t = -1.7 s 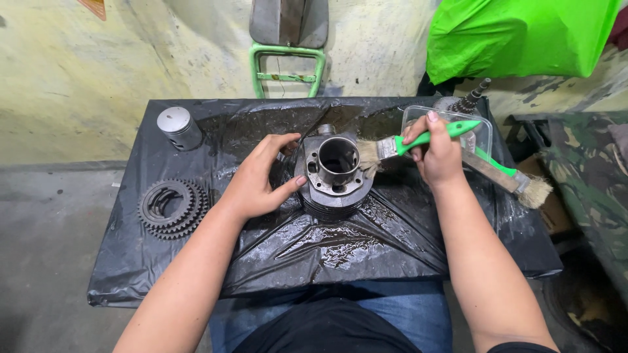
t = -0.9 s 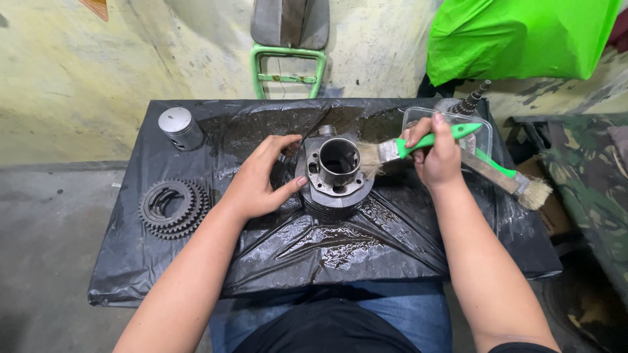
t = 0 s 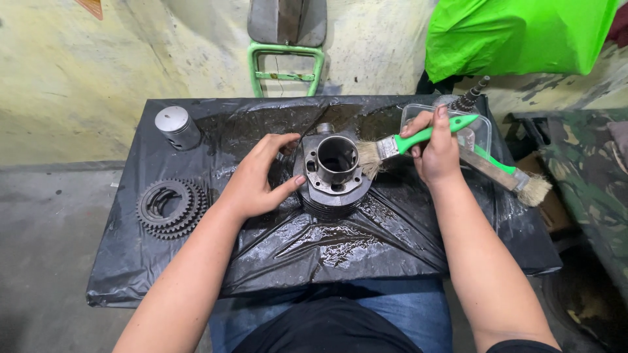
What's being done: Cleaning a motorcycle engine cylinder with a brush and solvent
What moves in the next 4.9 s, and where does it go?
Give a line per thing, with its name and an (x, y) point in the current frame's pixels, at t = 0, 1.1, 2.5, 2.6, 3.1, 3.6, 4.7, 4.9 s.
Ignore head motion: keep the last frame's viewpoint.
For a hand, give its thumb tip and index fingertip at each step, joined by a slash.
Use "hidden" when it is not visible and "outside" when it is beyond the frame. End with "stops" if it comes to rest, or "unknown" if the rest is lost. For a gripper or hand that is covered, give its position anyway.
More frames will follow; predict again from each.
green-handled paintbrush: (414, 140) (404, 135) (398, 136) (408, 140) (405, 140) (407, 139) (407, 149) (412, 138)
right hand: (445, 107)/(406, 134) (418, 113)/(392, 132) (407, 120)/(389, 135) (424, 115)/(403, 140) (420, 116)/(397, 138) (429, 114)/(401, 139) (416, 118)/(400, 148) (425, 114)/(401, 137)

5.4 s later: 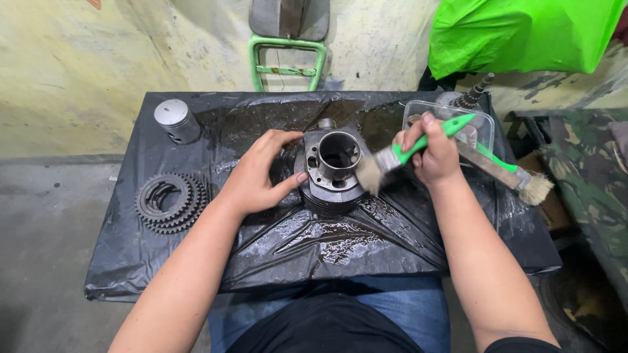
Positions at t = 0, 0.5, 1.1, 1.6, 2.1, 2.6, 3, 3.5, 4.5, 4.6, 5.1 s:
green-handled paintbrush: (413, 147) (420, 142) (414, 137) (410, 133) (419, 139) (414, 126) (413, 144) (417, 150) (416, 146) (417, 147) (416, 156)
right hand: (424, 116)/(401, 149) (432, 115)/(407, 147) (430, 111)/(408, 139) (421, 110)/(399, 131) (438, 108)/(412, 142) (427, 103)/(402, 122) (423, 114)/(404, 145) (427, 116)/(409, 156) (435, 117)/(408, 145) (437, 116)/(408, 144) (426, 129)/(403, 154)

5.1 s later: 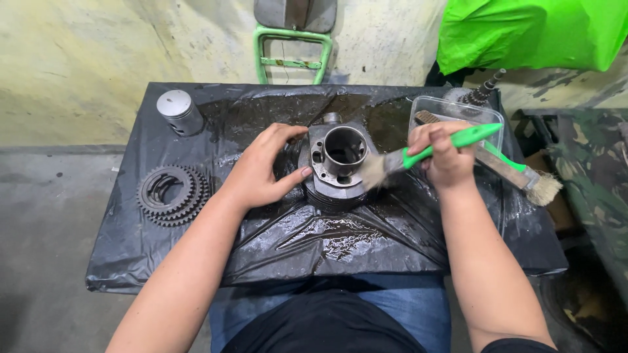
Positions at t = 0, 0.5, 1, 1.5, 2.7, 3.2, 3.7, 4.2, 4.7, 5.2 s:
green-handled paintbrush: (424, 154) (421, 161) (421, 156) (404, 155) (407, 169) (391, 187) (316, 150) (307, 137) (292, 136) (297, 142)
left hand: (309, 170)/(308, 129) (310, 170)/(309, 130) (310, 169)/(308, 129) (310, 170)/(308, 129) (310, 169)/(309, 131) (280, 147)/(301, 124) (263, 141)/(292, 117) (261, 141)/(283, 108) (256, 136)/(274, 98) (257, 138)/(276, 100)
right hand: (436, 126)/(410, 151) (451, 151)/(404, 167) (428, 153)/(402, 156) (411, 130)/(400, 147) (409, 148)/(410, 169) (386, 177)/(394, 194) (302, 140)/(317, 143) (291, 133)/(305, 139) (277, 133)/(289, 129) (278, 136)/(293, 138)

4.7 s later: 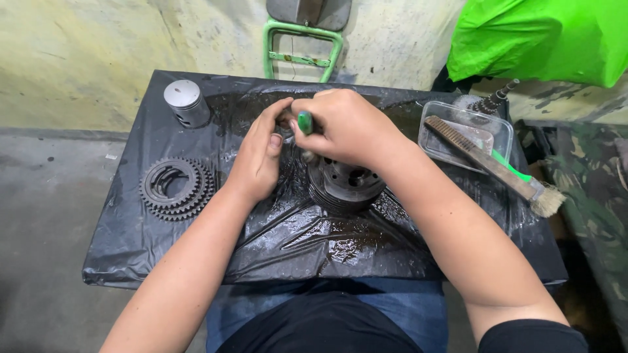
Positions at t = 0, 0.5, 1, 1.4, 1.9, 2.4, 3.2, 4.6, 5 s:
green-handled paintbrush: (307, 135) (311, 142) (314, 157) (313, 123) (344, 103) (340, 97) (388, 91) (424, 114) (427, 122)
right hand: (292, 131)/(303, 128) (293, 135)/(308, 137) (296, 147)/(312, 150) (295, 116)/(313, 116) (336, 77)/(355, 103) (332, 68)/(345, 94) (383, 63)/(398, 88) (432, 84)/(420, 110) (429, 89)/(419, 118)

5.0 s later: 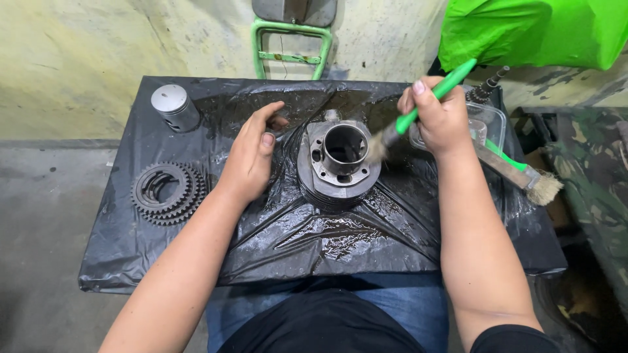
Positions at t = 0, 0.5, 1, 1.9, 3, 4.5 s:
green-handled paintbrush: (415, 115) (417, 109) (456, 101) (442, 107) (438, 108) (419, 113)
right hand: (415, 81)/(407, 111) (419, 76)/(410, 104) (457, 66)/(476, 103) (442, 82)/(455, 102) (439, 80)/(447, 101) (429, 83)/(409, 106)

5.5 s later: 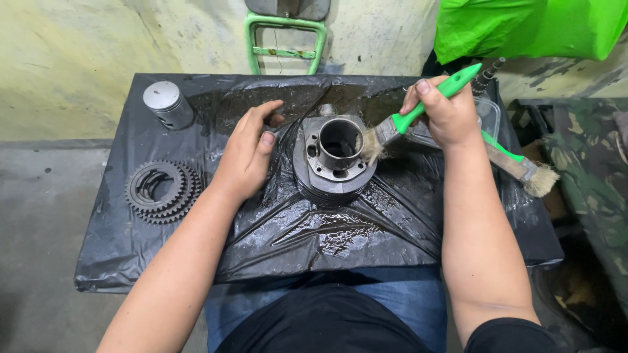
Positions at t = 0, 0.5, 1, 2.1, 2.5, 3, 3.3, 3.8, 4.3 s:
green-handled paintbrush: (415, 114) (416, 113) (416, 114) (412, 108) (414, 113) (407, 108) (410, 106) (411, 128) (406, 119)
right hand: (418, 82)/(406, 108) (424, 78)/(408, 109) (422, 77)/(407, 110) (418, 72)/(402, 106) (421, 75)/(407, 112) (409, 80)/(397, 108) (419, 70)/(400, 99) (413, 93)/(403, 129) (407, 86)/(399, 118)

